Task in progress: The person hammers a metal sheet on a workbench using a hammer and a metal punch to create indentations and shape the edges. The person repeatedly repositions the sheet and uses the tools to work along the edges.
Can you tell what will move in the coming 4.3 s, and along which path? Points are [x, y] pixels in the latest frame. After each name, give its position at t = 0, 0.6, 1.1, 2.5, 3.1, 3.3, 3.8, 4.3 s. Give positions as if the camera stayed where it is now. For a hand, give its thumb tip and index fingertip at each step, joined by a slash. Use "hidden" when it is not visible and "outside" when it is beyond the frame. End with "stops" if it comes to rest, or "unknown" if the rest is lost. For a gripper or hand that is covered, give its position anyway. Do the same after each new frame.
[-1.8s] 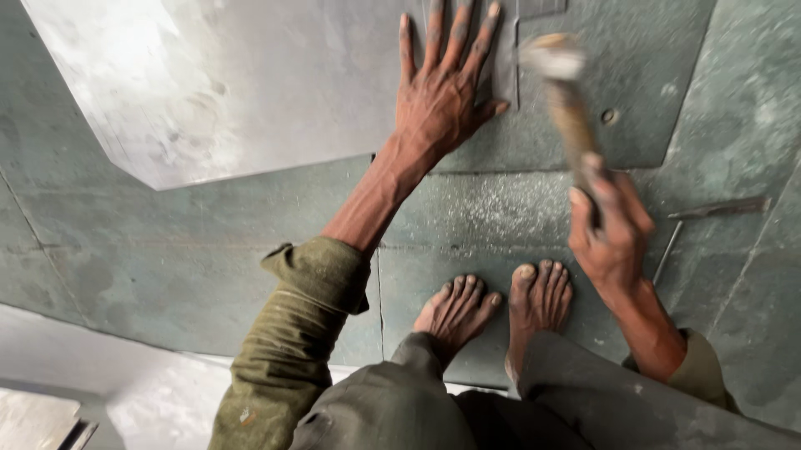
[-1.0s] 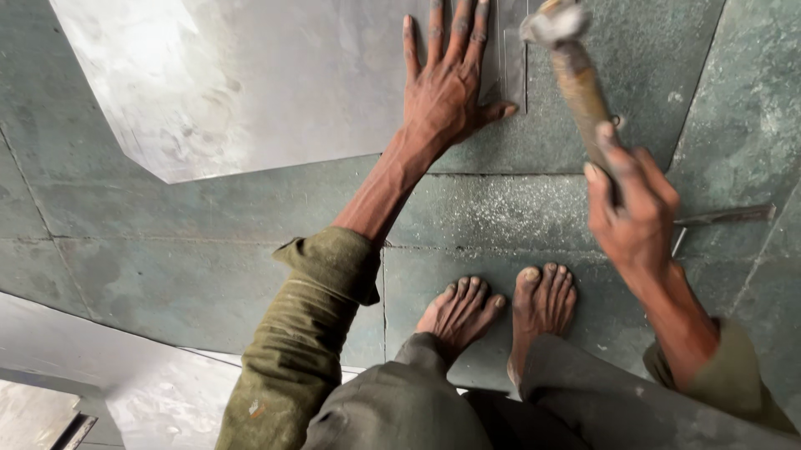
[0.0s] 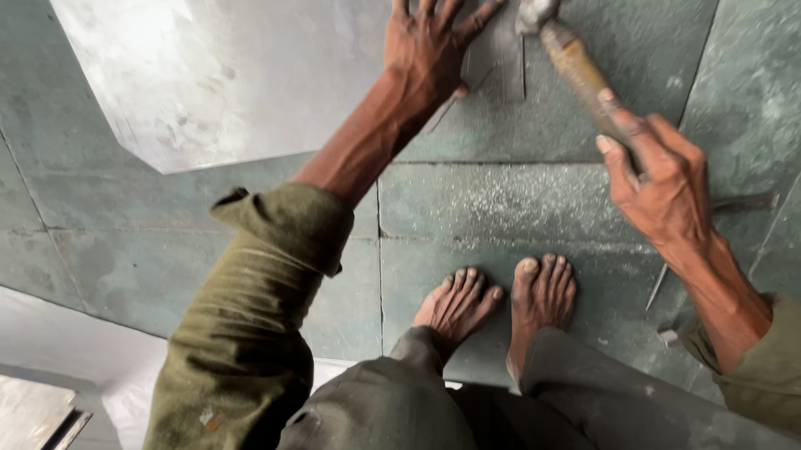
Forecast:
notched metal sheet: [269, 69] [269, 69] [269, 69] outside [476, 10] stops
ball-peen hammer with wooden handle: [588, 85] [587, 134] [562, 258] hidden [533, 234] [546, 262] [536, 84] [530, 61]
left hand: [463, 95]/outside [466, 92]/[492, 3] [427, 139]/[443, 53] [406, 180]/[357, 100] [437, 265]/[461, 232] [415, 153]/[414, 111] [397, 111]/[432, 67] [392, 106]/[436, 63]
right hand: [603, 143]/[605, 100] [600, 190]/[604, 156] [582, 288]/[587, 256] unknown

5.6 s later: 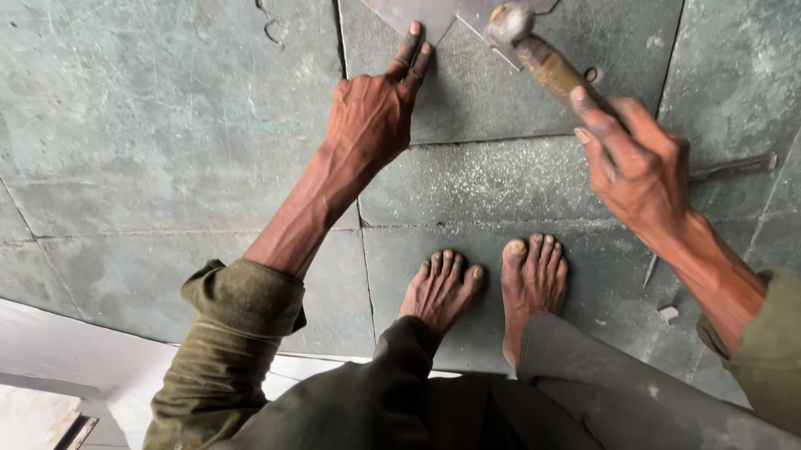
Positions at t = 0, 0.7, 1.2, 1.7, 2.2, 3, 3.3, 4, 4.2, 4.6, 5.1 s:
notched metal sheet: [457, 10] [457, 10] [457, 10] [457, 10] [457, 10] [457, 10] [457, 10] outside outside outside outside
ball-peen hammer with wooden handle: [563, 82] [575, 103] [585, 121] [565, 72] [568, 57] [585, 247] stops
slim pointed metal punch: [653, 262] [653, 262] [653, 262] [653, 262] [653, 262] [653, 262] [653, 262] [653, 262] [669, 207] hidden hidden
left hand: [379, 105]/[422, 48] [377, 106]/[423, 46] [376, 103]/[423, 44] [376, 108]/[425, 48] [378, 112]/[423, 49] [378, 117]/[418, 48] [373, 90]/[355, 54] [406, 95]/[417, 107] [417, 113]/[434, 112] [365, 52]/[395, 58] [370, 39]/[404, 60]
right hand: [585, 132]/[574, 98] [598, 150]/[587, 115] [603, 159]/[596, 128] [600, 113]/[590, 82] [593, 110]/[584, 79] [664, 120]/[648, 118] outside [772, 36]/[777, 47] [650, 225]/[661, 222] [768, 357]/[778, 348] [743, 423]/[763, 444]

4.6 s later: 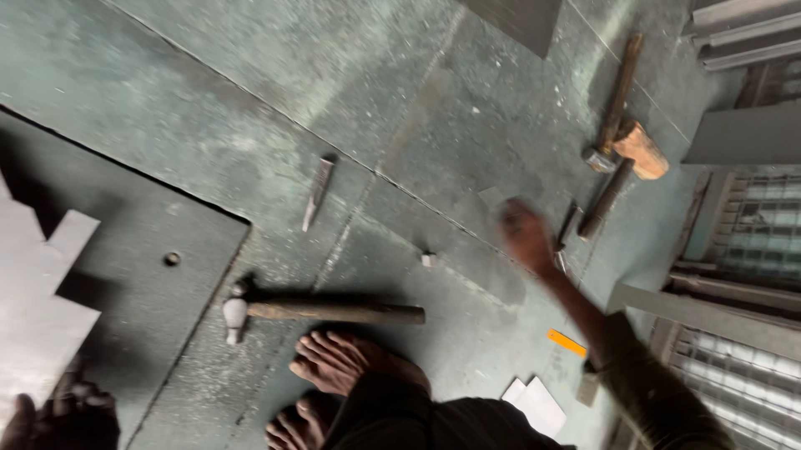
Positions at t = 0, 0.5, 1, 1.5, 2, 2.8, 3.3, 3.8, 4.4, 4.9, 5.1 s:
notched metal sheet: [28, 306] [13, 280] outside outside outside outside outside stops
ball-peen hammer with wooden handle: [319, 312] [319, 312] [319, 312] [319, 312] [319, 312] [319, 312] [319, 312] [354, 311] [256, 337] [317, 284] [134, 317]
small steel hex nut: [428, 259] [428, 259] [286, 258] hidden hidden hidden hidden hidden hidden hidden hidden
left hand: [40, 410]/[79, 373] [27, 405]/[82, 370] outside outside outside/[75, 442] outside outside outside [7, 379]/outside [21, 375]/[1, 372] [34, 352]/[22, 349]
right hand: [505, 223]/[504, 210] [552, 256]/[574, 252] [294, 285]/[287, 259] [109, 302]/[132, 316] [89, 283]/[111, 288] [89, 305]/[118, 313] [233, 308]/[259, 290] [356, 325]/[358, 292] [192, 300]/[167, 257] [248, 260]/[239, 220] [246, 280]/[235, 245]

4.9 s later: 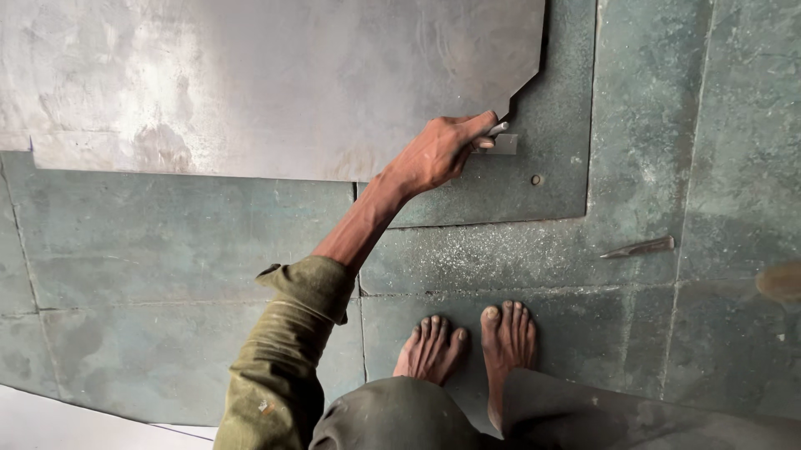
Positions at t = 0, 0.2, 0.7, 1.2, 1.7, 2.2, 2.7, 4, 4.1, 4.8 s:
notched metal sheet: [269, 81] [269, 81] [269, 81] [269, 81] [269, 81] [269, 81] [269, 81] outside outside [348, 78]
ball-peen hammer with wooden handle: [782, 283] [608, 185] [679, 247] [722, 217] [607, 227] [511, 346] [529, 310] stops
slim pointed metal punch: [493, 132] [501, 138] [467, 106] [472, 125] [490, 134] [430, 122] [445, 133] hidden hidden [477, 197]
left hand: [475, 146]/[486, 137] [477, 143]/[485, 137] [463, 129]/[471, 126] [466, 137]/[467, 131] [470, 147]/[483, 134] [436, 118]/[434, 117] [454, 138]/[462, 138] unknown
right hand: [657, 225]/[679, 203] [633, 232]/[652, 210] [648, 273]/[667, 265] [570, 289]/[581, 264] [624, 260]/[632, 235] [516, 348]/[526, 337] [546, 233]/[553, 226] outside outside [485, 237]/[469, 232]

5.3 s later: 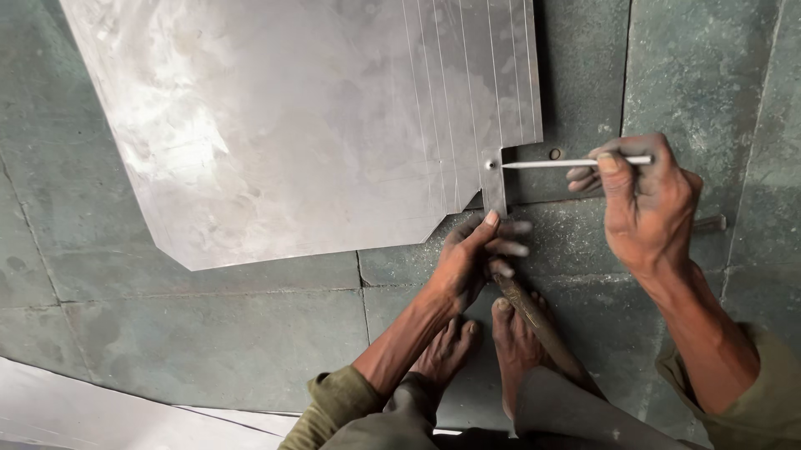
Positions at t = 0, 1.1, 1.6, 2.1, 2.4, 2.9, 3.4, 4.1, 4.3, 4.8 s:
notched metal sheet: [319, 119] [312, 115] [319, 127] [309, 125] [313, 124] [317, 126] [305, 147] [254, 188] stops
ball-peen hammer with wooden handle: [544, 331] [544, 331] [544, 331] [544, 331] [544, 331] [544, 331] [544, 331] [544, 329] [552, 260] [513, 202]
slim pointed metal punch: [576, 162] [505, 210] [556, 152] [457, 155] [552, 117] [542, 151] [503, 144] [753, 241] [753, 241] hidden
left hand: [490, 214]/[508, 217] [508, 203]/[513, 207] [510, 193]/[521, 217] [513, 194]/[520, 196] [511, 186]/[512, 197] [516, 185]/[526, 207] [479, 211]/[504, 228] [456, 209]/[414, 128] [458, 203]/[426, 123] [462, 195]/[426, 118]
right hand: [609, 153]/[605, 155] [503, 232]/[505, 229] [572, 147]/[572, 152] [469, 140]/[480, 151] [553, 94]/[547, 116] [559, 122]/[551, 129] [491, 157]/[499, 119] [553, 358]/[567, 317] [574, 291]/[579, 249] [543, 225]/[540, 191]

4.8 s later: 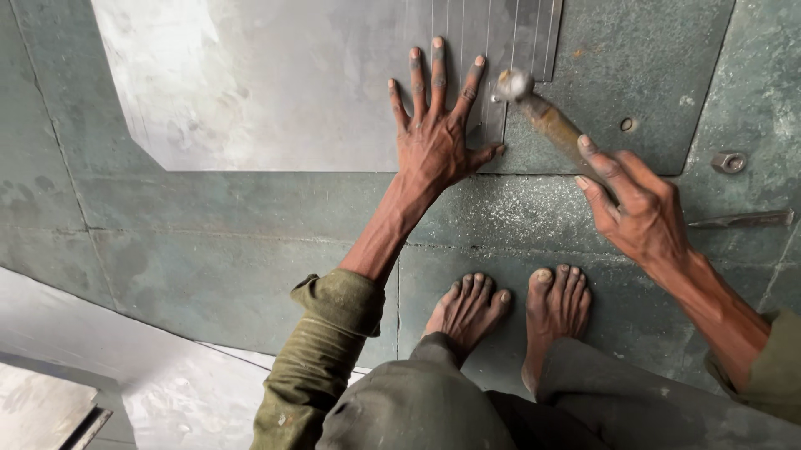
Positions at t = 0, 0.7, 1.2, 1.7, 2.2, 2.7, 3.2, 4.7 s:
notched metal sheet: [313, 81] [313, 81] [313, 81] [313, 81] [313, 81] [351, 19] [399, 40] [415, 45]
ball-peen hammer with wooden handle: [569, 143] [579, 129] [564, 134] [546, 150] [580, 284] [580, 284] [580, 284] [561, 277]
small steel hex nut: [728, 162] [728, 162] [728, 162] [728, 162] [728, 162] [644, 169] hidden hidden
left hand: [502, 151]/[479, 57] [505, 146]/[482, 50] [505, 148]/[479, 51] [500, 152]/[475, 54] [306, 190]/[321, 187] [291, 147]/[303, 150] [401, 152]/[414, 158] [505, 101]/[520, 75]
right hand: [589, 183]/[593, 142] [591, 181]/[596, 136] [578, 184]/[582, 139] [566, 196]/[565, 161] [685, 190]/[704, 165] [597, 182]/[610, 159] [730, 194]/[739, 182] [565, 293]/[573, 258]

